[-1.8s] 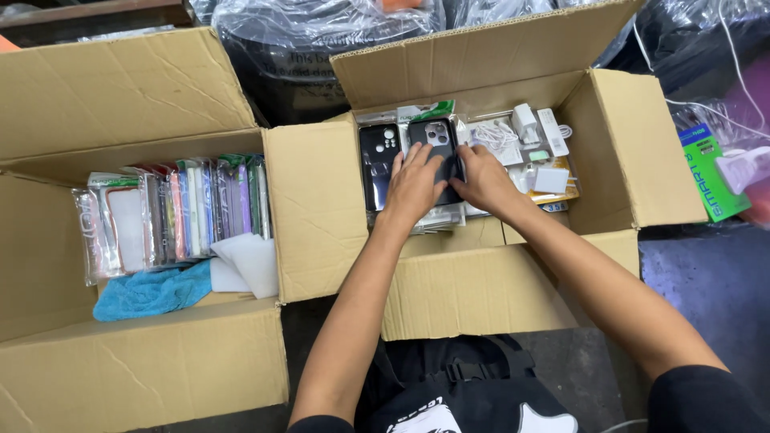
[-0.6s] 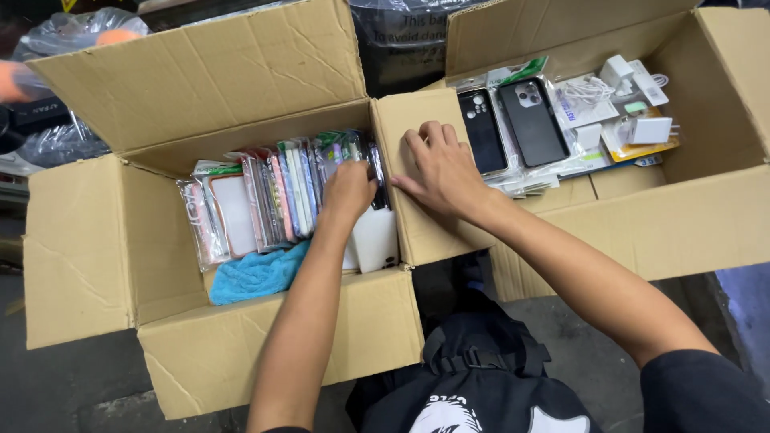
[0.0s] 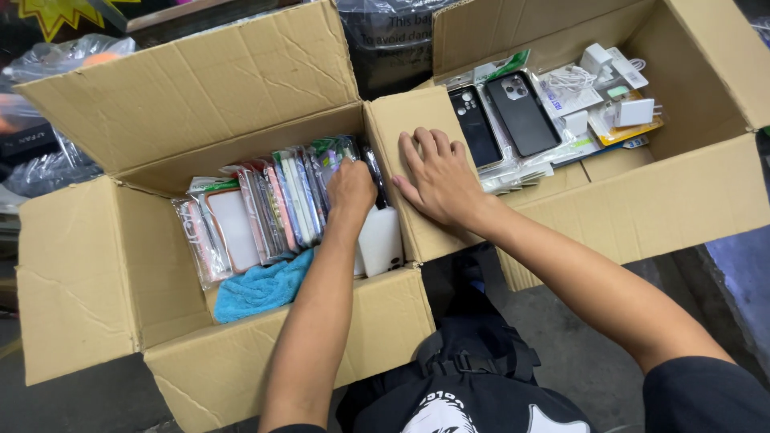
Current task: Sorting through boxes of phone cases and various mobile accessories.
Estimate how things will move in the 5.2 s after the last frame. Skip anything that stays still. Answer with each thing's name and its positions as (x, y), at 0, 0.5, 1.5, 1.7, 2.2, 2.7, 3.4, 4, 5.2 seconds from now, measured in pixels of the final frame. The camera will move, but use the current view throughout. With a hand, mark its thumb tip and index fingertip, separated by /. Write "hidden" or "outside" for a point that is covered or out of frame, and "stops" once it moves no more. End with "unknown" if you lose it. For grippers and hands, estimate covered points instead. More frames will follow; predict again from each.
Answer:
black phone case with round camera holes: hidden hidden hidden hidden hidden hidden (365, 205) (350, 168) (467, 123)
clear plastic sleeve with pink label: hidden hidden hidden hidden hidden hidden (364, 200) (345, 159) (481, 111)
white foam insert sheet: hidden hidden hidden hidden hidden hidden hidden (352, 168) (467, 123)
left hand: (369, 180)/(363, 175) (374, 180)/(366, 174) (365, 186)/(364, 150) (364, 184)/(361, 153) (362, 173)/(362, 162) (361, 178)/(358, 162) (355, 179)/(355, 153) (338, 156)/(307, 124) (414, 184)/(409, 181)
right hand: (396, 181)/(406, 135) (395, 182)/(406, 137) (395, 183)/(405, 136) (395, 183)/(406, 137) (393, 182)/(402, 135) (395, 182)/(406, 136) (394, 181)/(403, 134) (397, 181)/(406, 137) (458, 160)/(455, 153)

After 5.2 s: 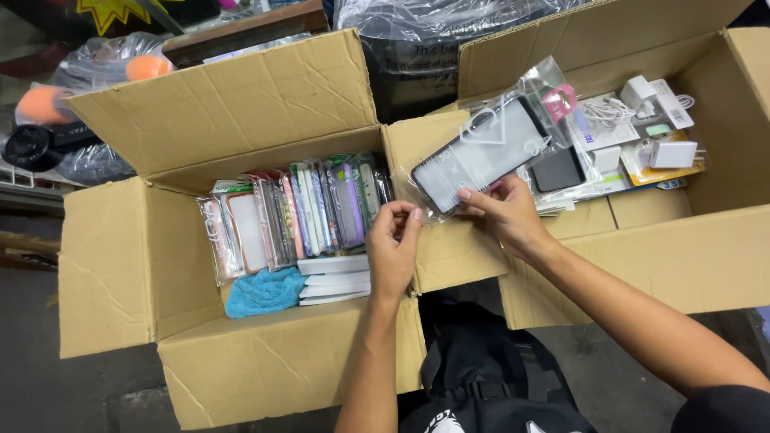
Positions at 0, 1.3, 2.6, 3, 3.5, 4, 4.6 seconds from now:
black phone case with round camera holes: (479, 155) (516, 170) (522, 167) (521, 175) (514, 180) (510, 183) (515, 172)
clear plastic sleeve with pink label: (493, 144) (530, 163) (537, 160) (538, 165) (534, 170) (536, 173) (534, 162)
white foam insert sheet: (479, 155) (516, 170) (522, 167) (521, 175) (514, 180) (510, 183) (515, 172)
left hand: (418, 212)/(414, 208) (426, 212)/(429, 211) (463, 234)/(460, 227) (457, 227)/(449, 223) (450, 223)/(443, 217) (442, 216)/(437, 207) (444, 219)/(440, 207)
right hand: (466, 192)/(465, 183) (505, 202)/(497, 203) (498, 202)/(494, 201) (493, 211)/(495, 205) (488, 218)/(487, 212) (483, 219)/(486, 216) (491, 206)/(491, 197)

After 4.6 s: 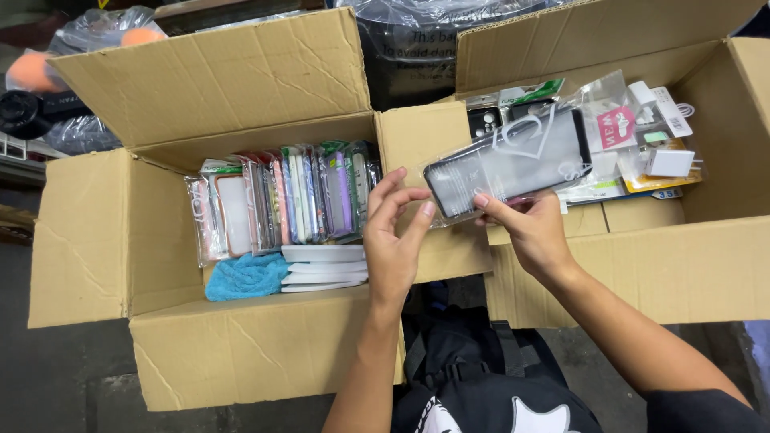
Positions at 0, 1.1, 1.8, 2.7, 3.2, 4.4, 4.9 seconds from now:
black phone case with round camera holes: (507, 164) (499, 158) (460, 160) (434, 200) (430, 208) stops
clear plastic sleeve with pink label: (527, 154) (514, 149) (550, 130) (595, 88) (509, 133) (482, 130) (442, 108)
white foam insert sheet: (507, 164) (499, 158) (460, 160) (434, 201) stops
left hand: (431, 207)/(428, 194) (438, 207)/(429, 195) (405, 202)/(393, 196) (392, 211)/(377, 195) (429, 226)/(436, 220) (437, 255)/(436, 198) (434, 213)/(430, 199)
right hand: (481, 197)/(481, 187) (482, 195)/(475, 195) (508, 170)/(510, 162) (547, 148)/(545, 143) (506, 188)/(499, 188) (489, 223)/(478, 219) (501, 202)/(471, 196)

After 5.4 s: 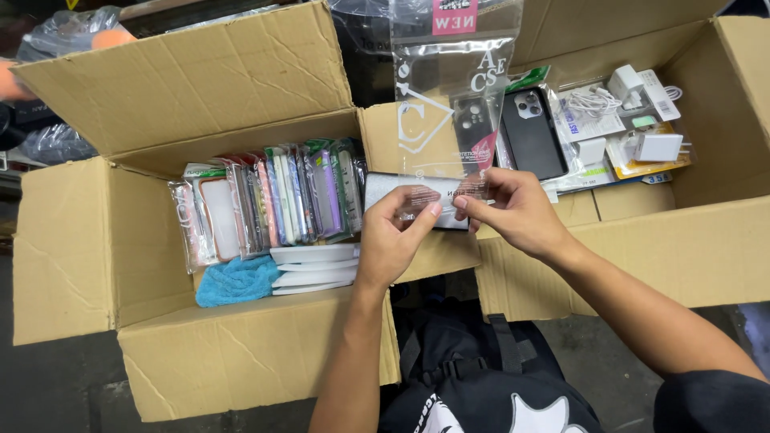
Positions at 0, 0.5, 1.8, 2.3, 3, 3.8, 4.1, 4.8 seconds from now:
clear plastic sleeve with pink label: (451, 102) (441, 103) (446, 119) (503, 129) (484, 130) (489, 150) (488, 155) (483, 149)
left hand: (436, 207)/(434, 195) (422, 205)/(421, 202) (440, 204)/(423, 166) (424, 188)/(415, 158) (398, 198)/(387, 170) (387, 201)/(381, 177) (383, 201)/(379, 179) (361, 196)/(351, 177)
right hand: (461, 202)/(458, 199) (457, 201)/(454, 200) (487, 191)/(490, 152) (531, 169)/(534, 137) (511, 158)/(481, 105) (462, 162)/(452, 115) (459, 150)/(452, 110) (475, 150)/(470, 125)

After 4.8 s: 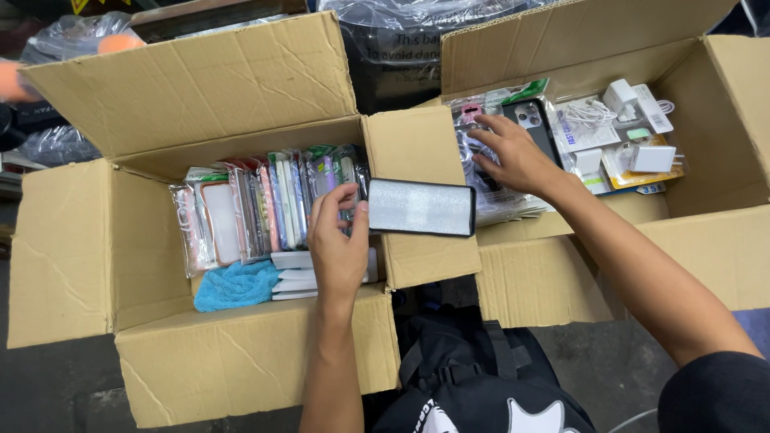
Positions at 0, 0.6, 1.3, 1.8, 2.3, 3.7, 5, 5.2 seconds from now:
black phone case with round camera holes: (420, 208) (409, 198) (399, 187) (402, 176) (404, 166) (416, 170) (487, 157) (487, 165)
clear plastic sleeve with pink label: (485, 159) (477, 145) stops
white foam insert sheet: (420, 208) (409, 198) (398, 186) (395, 171) (357, 174) (359, 236) (355, 230) (355, 230)
left hand: (363, 204)/(354, 185) (359, 202)/(354, 191) (425, 216)/(418, 203) (425, 210)/(417, 200) (327, 195)/(327, 186) (350, 203)/(345, 182) (445, 176)/(433, 157) (442, 181)/(432, 160)
right hand: (475, 159)/(470, 134) (463, 183)/(462, 171) (449, 204)/(445, 181) (449, 206)/(445, 179) (455, 194)/(446, 162) (470, 175)/(458, 154) (499, 169)/(511, 171) (499, 175)/(512, 172)

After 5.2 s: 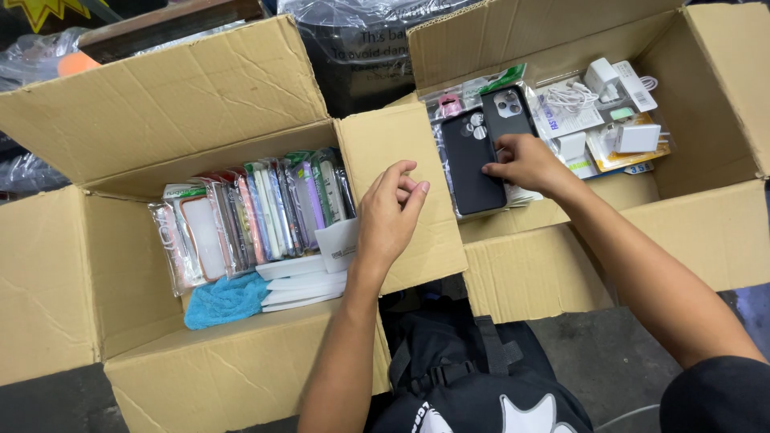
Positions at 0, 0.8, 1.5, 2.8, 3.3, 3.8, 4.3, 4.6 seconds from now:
black phone case with round camera holes: (473, 162) (478, 160) (465, 141) (461, 137) (463, 129) stops
white foam insert sheet: (339, 244) (339, 244) (339, 244) (339, 244) (339, 244) (347, 267) (354, 263) (354, 263)
left hand: (425, 186)/(413, 165) (420, 191)/(413, 172) (419, 192)/(416, 175) (417, 192)/(417, 175) (348, 176)/(347, 159) (349, 266)/(355, 264) (365, 230)/(364, 194) (361, 214)/(362, 193)
right hand: (486, 171)/(499, 167) (493, 170)/(498, 149) (476, 146)/(491, 128) (464, 185)/(460, 147) (437, 176)/(438, 161) (363, 219)/(373, 191) (364, 214)/(380, 183) (364, 214)/(380, 183)

